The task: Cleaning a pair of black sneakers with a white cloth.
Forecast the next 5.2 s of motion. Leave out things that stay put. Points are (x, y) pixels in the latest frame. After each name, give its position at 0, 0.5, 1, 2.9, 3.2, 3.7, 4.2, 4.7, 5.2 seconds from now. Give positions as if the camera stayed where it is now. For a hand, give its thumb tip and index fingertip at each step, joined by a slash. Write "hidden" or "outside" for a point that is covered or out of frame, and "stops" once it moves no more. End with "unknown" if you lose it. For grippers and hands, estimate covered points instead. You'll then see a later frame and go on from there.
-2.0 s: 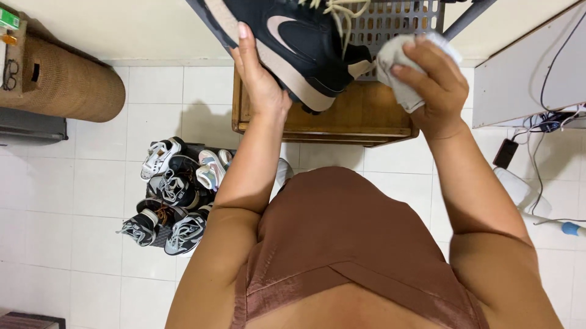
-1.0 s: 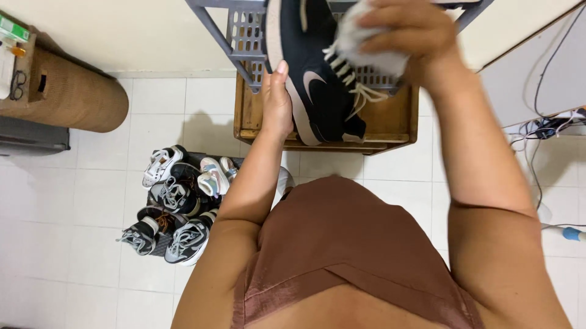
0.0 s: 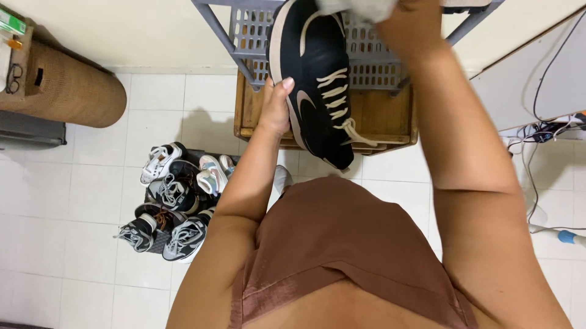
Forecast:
black sneaker with beige sole and cream laces: (316, 80) (282, 74) (273, 68) (321, 70) (294, 45) (281, 57) (270, 64) (282, 77) (290, 86)
white cloth: (362, 7) (347, 53) (321, 86) (345, 27) (318, 76) (385, 92) (381, 67) (360, 76) (333, 74)
left hand: (288, 83)/(293, 66) (249, 61)/(297, 51) (242, 55)/(274, 44) (290, 66)/(290, 28) (250, 48)/(259, 28) (213, 57)/(236, 31) (222, 57)/(246, 40) (243, 68)/(263, 55) (261, 69)/(285, 59)
right hand: outside/(364, 2) (335, 61)/(331, 52) (322, 100)/(323, 96) (349, 17)/(339, 4) (304, 99)/(296, 91) (368, 102)/(373, 97) (362, 79)/(365, 74) (351, 89)/(354, 80) (329, 81)/(330, 74)

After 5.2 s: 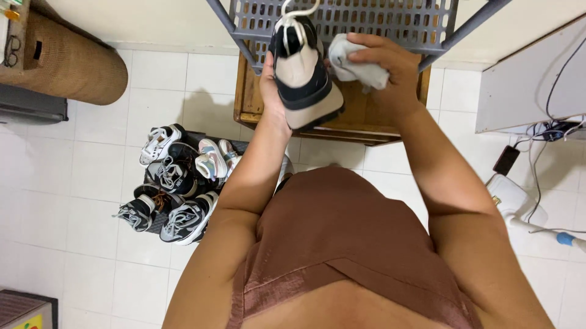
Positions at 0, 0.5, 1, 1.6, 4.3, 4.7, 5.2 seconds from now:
black sneaker with beige sole and cream laces: (302, 71) (296, 76) (297, 80) (316, 80) (333, 71) (300, 42) (289, 35)
white cloth: (353, 62) (334, 86) (339, 59) (370, 21) (335, 35) (355, 82) (346, 85)
left hand: (273, 50)/(299, 41) (316, 70)/(324, 73) (310, 72)/(325, 69) (290, 48)/(320, 47) (297, 44)/(291, 1) (237, 30)/(245, 5) (227, 33)/(240, 11)
right hand: (347, 70)/(348, 62) (332, 95)/(327, 85) (339, 73)/(336, 66) (367, 15)/(365, 11) (343, 19)/(338, 8) (347, 107)/(344, 103) (332, 107)/(325, 103)

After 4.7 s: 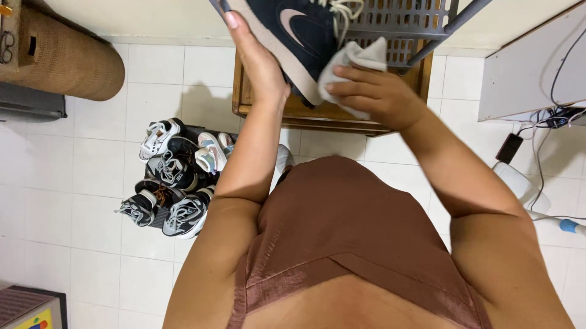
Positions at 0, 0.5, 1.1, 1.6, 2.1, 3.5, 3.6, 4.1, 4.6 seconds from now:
black sneaker with beige sole and cream laces: (295, 35) (283, 28) (299, 39) (312, 27) (331, 57) (318, 62) (313, 65) (300, 73) (277, 57)
white cloth: (353, 73) (344, 77) (382, 72) (337, 70) hidden outside (333, 16) (374, 10) (353, 81)
left hand: (230, 24)/outside (221, 28)/(234, 6) (242, 30)/(253, 6) (268, 22)/outside (279, 37)/(299, 16) (266, 50)/(299, 30) (269, 55)/(295, 27) (246, 46)/(318, 32) (218, 32)/(281, 5)
right hand: (345, 99)/(342, 95) (330, 100)/(322, 96) (371, 87)/(371, 82) (331, 94)/(317, 93) unknown

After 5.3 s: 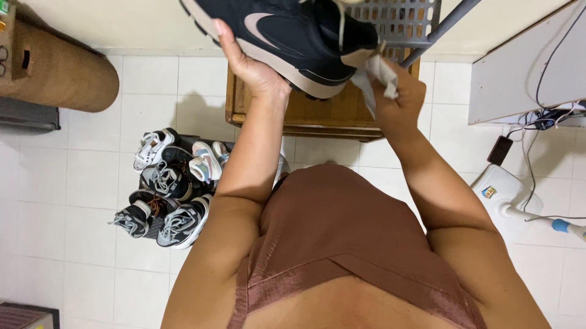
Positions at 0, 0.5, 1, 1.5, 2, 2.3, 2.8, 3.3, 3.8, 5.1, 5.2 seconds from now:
black sneaker with beige sole and cream laces: (282, 37) (270, 11) outside outside outside outside hidden hidden hidden hidden hidden
white cloth: (377, 80) (351, 86) (394, 97) (400, 16) (398, 9) outside (523, 49) (416, 4) hidden (419, 12) outside
black and gray sneaker with gray laces: (181, 224) (181, 224) (181, 224) (181, 224) (181, 224) (181, 224) (181, 224) (181, 224) outside (318, 6) (317, 12)
left hand: (217, 29)/outside (210, 14)/outside outside outside outside outside (491, 7)/outside outside outside/(278, 1) (309, 13)/outside (313, 15)/outside
right hand: (373, 73)/(369, 63) (346, 103)/(345, 98) (397, 88)/(406, 48) (406, 4)/outside outside outside (544, 38)/(579, 14) outside (321, 27)/(321, 23) (414, 12)/(408, 0) outside

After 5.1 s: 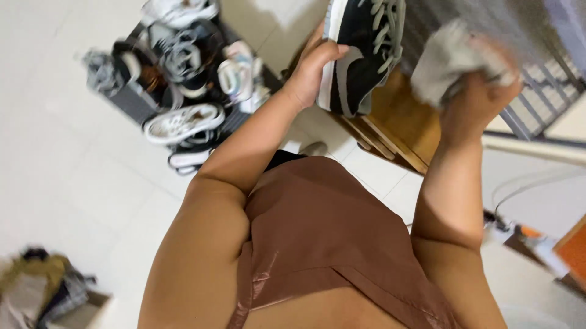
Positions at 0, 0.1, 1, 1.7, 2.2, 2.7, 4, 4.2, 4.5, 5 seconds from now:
white cloth: (453, 62) (466, 40) (345, 76) (388, 36) (423, 28) (357, 63) (363, 64) (353, 61) (358, 62) (327, 104)
black and gray sneaker with gray laces: (362, 48) (360, 53) (332, 108) (337, 87) (357, 84) (333, 78) (329, 69) (326, 67) (333, 69) (324, 49)
left hand: (340, 46)/(348, 16) (344, 50)/(347, 16) (314, 70)/(328, 59) (320, 104)/(329, 67) (339, 112)/(345, 46) (303, 31)/(342, 27) (305, 29)/(296, 2) (297, 25)/outside (308, 26)/outside (277, 16)/(295, 3)
right hand: (447, 61)/(445, 50) (472, 33)/(474, 19) (339, 65)/(340, 53) (364, 49)/(367, 39) (410, 9)/(411, 12) (350, 65)/(350, 48) (362, 63)/(384, 41) (343, 113)/(358, 51) (347, 85)/(356, 44) (338, 105)/(332, 102)

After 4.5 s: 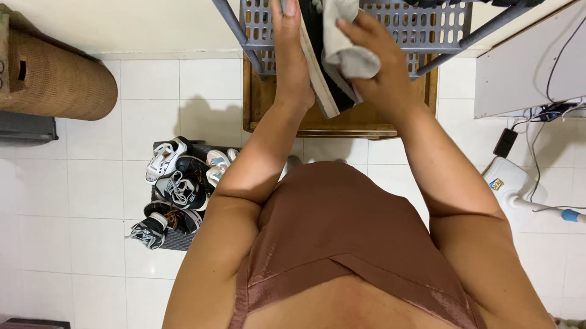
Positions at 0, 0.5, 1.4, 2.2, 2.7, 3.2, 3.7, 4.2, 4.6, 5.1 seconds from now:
white cloth: (348, 41) (323, 89) (321, 45) (349, 25) (300, 41) outside (343, 23) (364, 41) (354, 63) (365, 4)
black and gray sneaker with gray laces: (320, 53) (310, 33) (334, 104) (321, 63) (328, 103) (313, 52) (275, 46) (258, 47) (274, 39) (322, 44)
left hand: (290, 12)/outside (260, 6)/outside (289, 25)/outside (277, 21)/(311, 9) (320, 55)/(316, 28) (282, 32)/(291, 12) (240, 23)/outside (217, 14)/outside (235, 9)/outside (271, 13)/(311, 2)
right hand: (340, 67)/(343, 23) (334, 89)/(327, 87) (331, 66)/(320, 59) (348, 33)/(343, 9) (324, 39)/(315, 20) (330, 2)/outside (321, 34)/(314, 7) (354, 55)/(349, 36) (363, 69)/(349, 60) (370, 16)/outside

